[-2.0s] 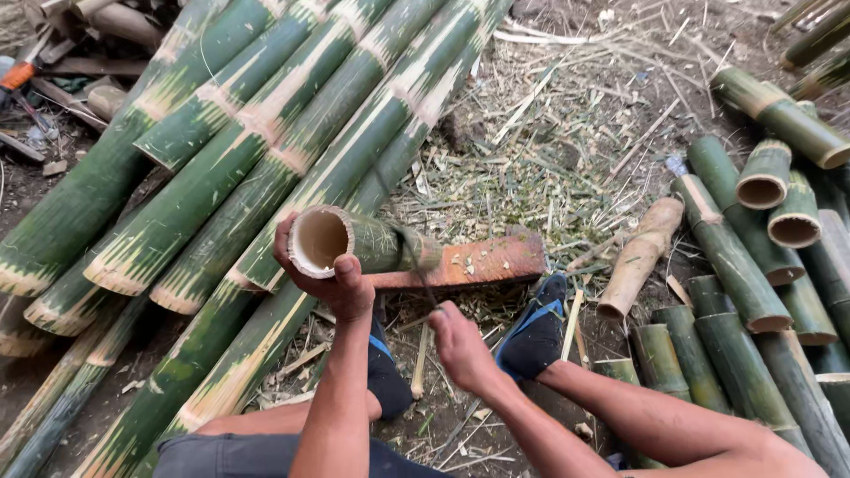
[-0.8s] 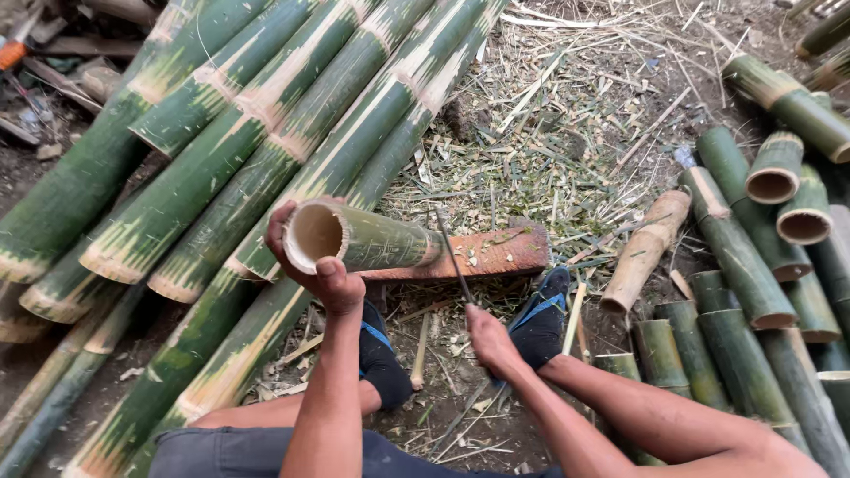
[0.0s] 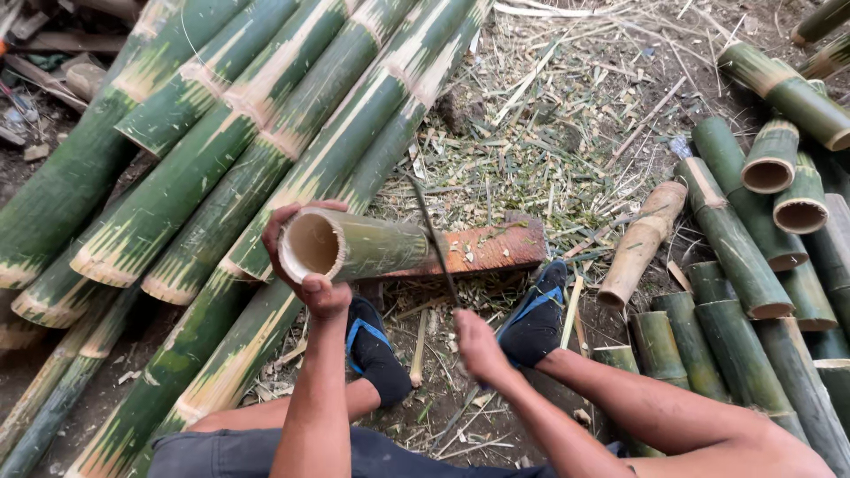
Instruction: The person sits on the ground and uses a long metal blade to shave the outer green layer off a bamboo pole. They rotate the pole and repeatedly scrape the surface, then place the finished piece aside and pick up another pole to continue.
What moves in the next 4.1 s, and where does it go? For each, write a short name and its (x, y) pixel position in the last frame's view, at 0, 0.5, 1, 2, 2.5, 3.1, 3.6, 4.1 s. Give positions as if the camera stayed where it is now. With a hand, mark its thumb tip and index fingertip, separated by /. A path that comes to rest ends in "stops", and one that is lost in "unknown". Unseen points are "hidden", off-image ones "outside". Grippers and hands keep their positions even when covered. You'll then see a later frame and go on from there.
machete with blue handle: (437, 250) (441, 260) (450, 261) (457, 274) (403, 272) (412, 270) (466, 288) (406, 250)
left hand: (311, 276)/(292, 206) (318, 243)/(255, 201) (311, 264)/(262, 207) (292, 259)/(260, 192) (346, 244)/(273, 206) (331, 265)/(285, 205) (318, 262)/(271, 208) (332, 240)/(282, 194)
right hand: (461, 312)/(463, 326) (460, 309)/(467, 331) (459, 297)/(464, 322) (475, 312)/(481, 336) (435, 327)/(440, 334) (436, 322)/(441, 324) (469, 305)/(471, 321) (437, 317)/(443, 326)

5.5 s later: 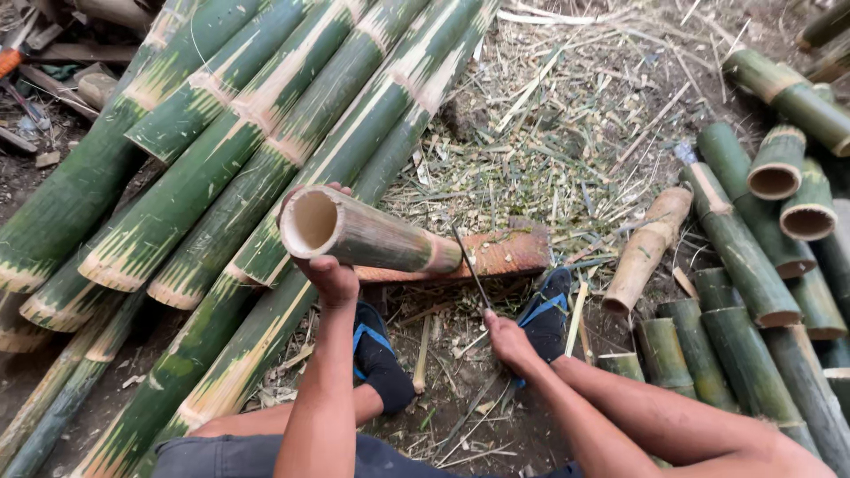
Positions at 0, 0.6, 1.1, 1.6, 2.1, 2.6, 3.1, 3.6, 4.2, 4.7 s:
green bamboo tube: (372, 238) (240, 210) (261, 211) (331, 211) (343, 204) (317, 221) (309, 226) (307, 227) (318, 219) (349, 216)
machete with blue handle: (471, 270) (389, 246) (389, 275) (471, 273) (471, 278) (447, 242) (447, 233) (445, 245) (440, 232) (465, 277)
reddish wooden block: (469, 256) (458, 251) (454, 266) (463, 263) stops
left hand: (322, 270)/(307, 202) (309, 243)/(258, 234) (319, 244)/(282, 224) (376, 245)/(326, 218) (404, 243)/(346, 229) (386, 251)/(325, 232) (378, 256)/(321, 236) (380, 259)/(341, 235) (386, 256)/(339, 232) (412, 253)/(381, 226)
right hand: (489, 309)/(493, 331) (429, 290)/(434, 255) (424, 314)/(426, 274) (481, 329)/(494, 320) (481, 334)/(494, 329) (465, 307)/(472, 301) (466, 298)/(474, 295) (466, 300)/(472, 297) (461, 294)/(467, 290) (478, 324)/(487, 320)

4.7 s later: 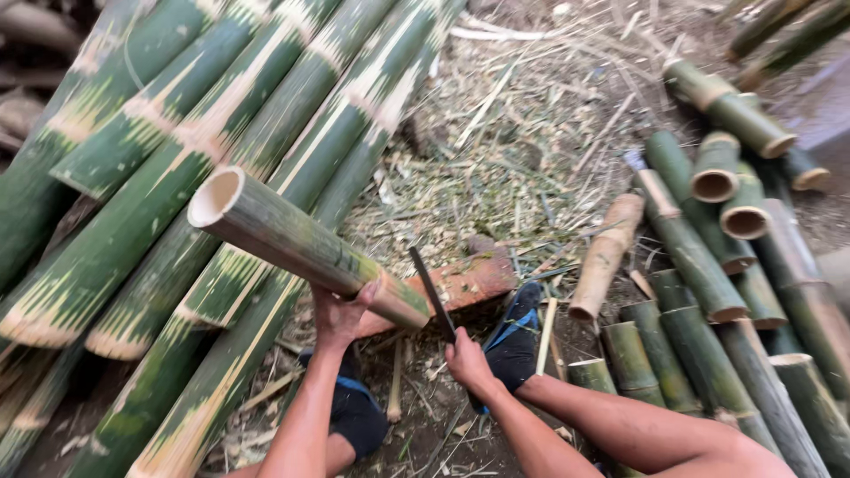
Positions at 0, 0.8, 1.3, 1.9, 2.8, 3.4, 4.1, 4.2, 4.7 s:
green bamboo tube: (305, 248) (356, 220) (364, 214) (349, 209) (290, 248) (291, 251) (286, 257) stops
machete with blue handle: (433, 295) (444, 292) (448, 289) (444, 288) (439, 251) (436, 263) (434, 238) stops
left hand: (376, 283)/(342, 255) (409, 272)/(360, 245) (417, 269)/(366, 238) (413, 261)/(360, 236) (384, 273)/(323, 265) (389, 274)/(323, 270) (380, 284)/(329, 269) (379, 283)/(329, 270) (379, 288)/(336, 272)
right hand: (449, 343)/(458, 338) (457, 338)/(470, 334) (459, 337)/(473, 330) (461, 342)/(470, 333) (457, 310)/(464, 303) stops

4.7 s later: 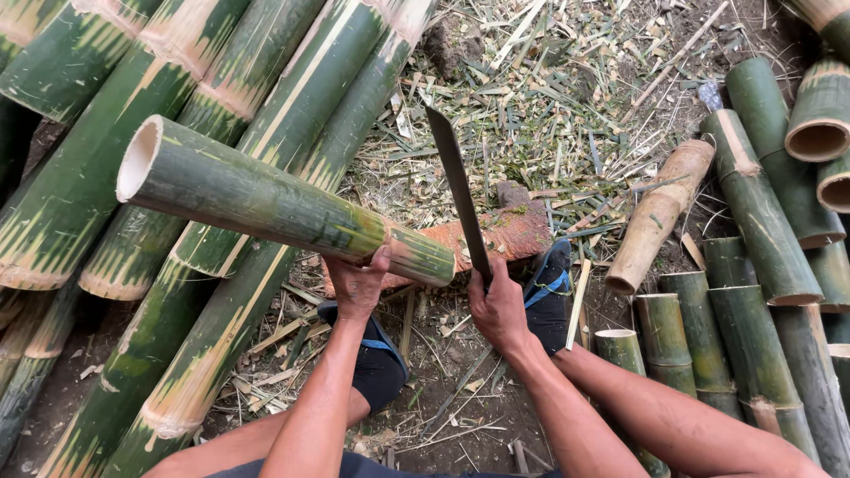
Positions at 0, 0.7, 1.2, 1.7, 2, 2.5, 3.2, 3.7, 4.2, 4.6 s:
machete with blue handle: (460, 193) (451, 231) (448, 225) (445, 235) (450, 233) (448, 230) (448, 204) (449, 208) (446, 237) (454, 197)
left hand: (386, 248)/(338, 225) (389, 254)/(351, 224) (389, 253)/(355, 219) (385, 258)/(354, 225) (381, 247)/(321, 221) (386, 257)/(340, 225) (382, 261)/(348, 227) (383, 262)/(355, 232) (367, 244)/(311, 220) (379, 247)/(329, 223)
right hand: (476, 274)/(483, 270) (470, 281)/(476, 272) (471, 278)/(478, 274) (471, 287)/(478, 278) (467, 291)/(476, 285) (467, 279)/(473, 271) (473, 274)/(481, 269) (471, 279)/(480, 273) (464, 292)/(473, 287) (465, 271)/(475, 266)

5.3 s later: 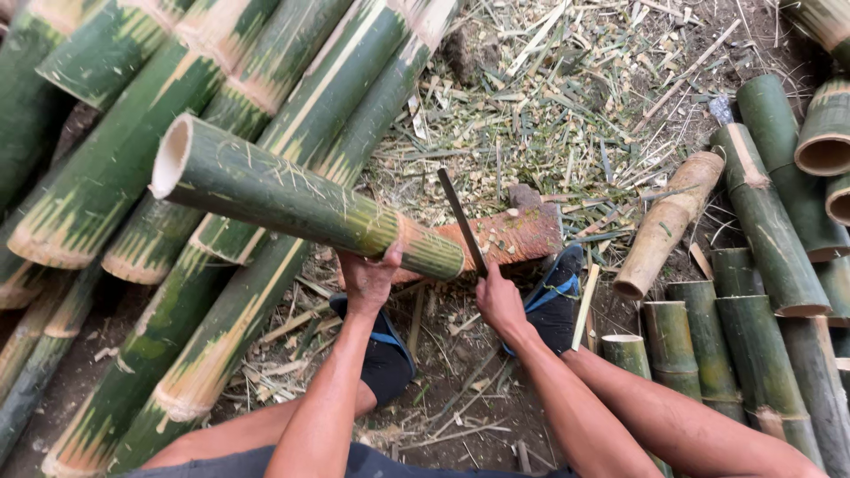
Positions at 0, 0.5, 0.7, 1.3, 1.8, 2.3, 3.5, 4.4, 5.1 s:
machete with blue handle: (464, 223) (450, 219) (456, 195) (458, 220) (443, 204) (466, 200) (466, 194) (454, 237) (444, 201)
left hand: (400, 248)/(356, 216) (406, 250)/(373, 216) (406, 249)/(381, 220) (395, 239)/(343, 210) (402, 243)/(358, 217) (399, 246)/(364, 219) (394, 249)/(373, 222) (388, 233)/(333, 206) (400, 242)/(345, 211)
right hand: (478, 274)/(485, 265) (473, 272)/(482, 268) (474, 269)/(483, 266) (474, 281)/(484, 277) (470, 267)/(476, 265) (484, 267)/(493, 262) (481, 268)/(488, 267) (469, 289)/(480, 286) (471, 266)/(477, 265)

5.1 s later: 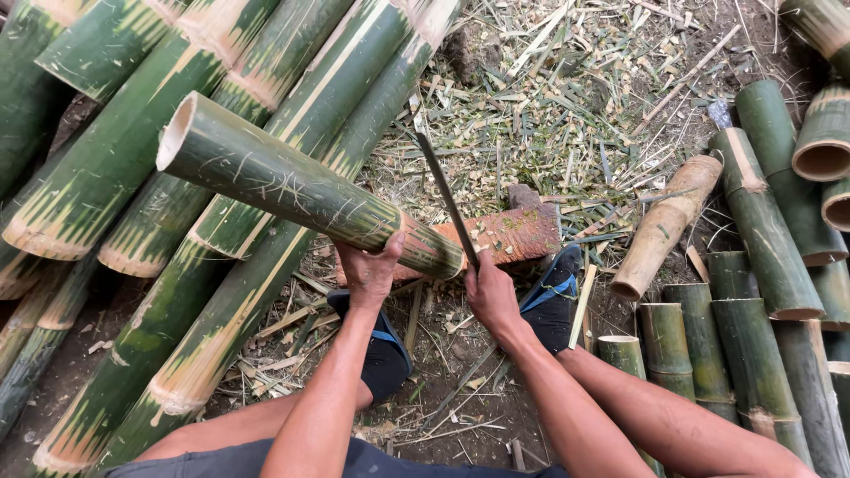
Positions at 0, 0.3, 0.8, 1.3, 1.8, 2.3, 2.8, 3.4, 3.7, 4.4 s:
machete with blue handle: (448, 199) (460, 223) (462, 202) (453, 219) (464, 192) (456, 208) (463, 231) (450, 217) (462, 208) (462, 205)
left hand: (403, 239)/(349, 207) (397, 240)/(346, 210) (400, 244)/(366, 205) (399, 240)/(362, 205) (396, 238)/(362, 205) (394, 241)/(363, 207) (401, 231)/(338, 202) (410, 242)/(353, 209) (405, 237)/(343, 211) (410, 242)/(375, 206)
right hand: (473, 265)/(480, 264) (478, 273)/(486, 266) (479, 268)/(485, 266) (480, 276)/(483, 262) (482, 267)/(486, 264) (477, 272)/(482, 267) (478, 286)/(488, 280) (476, 274)/(484, 264) (480, 272)/(488, 270) (478, 270)/(484, 262)

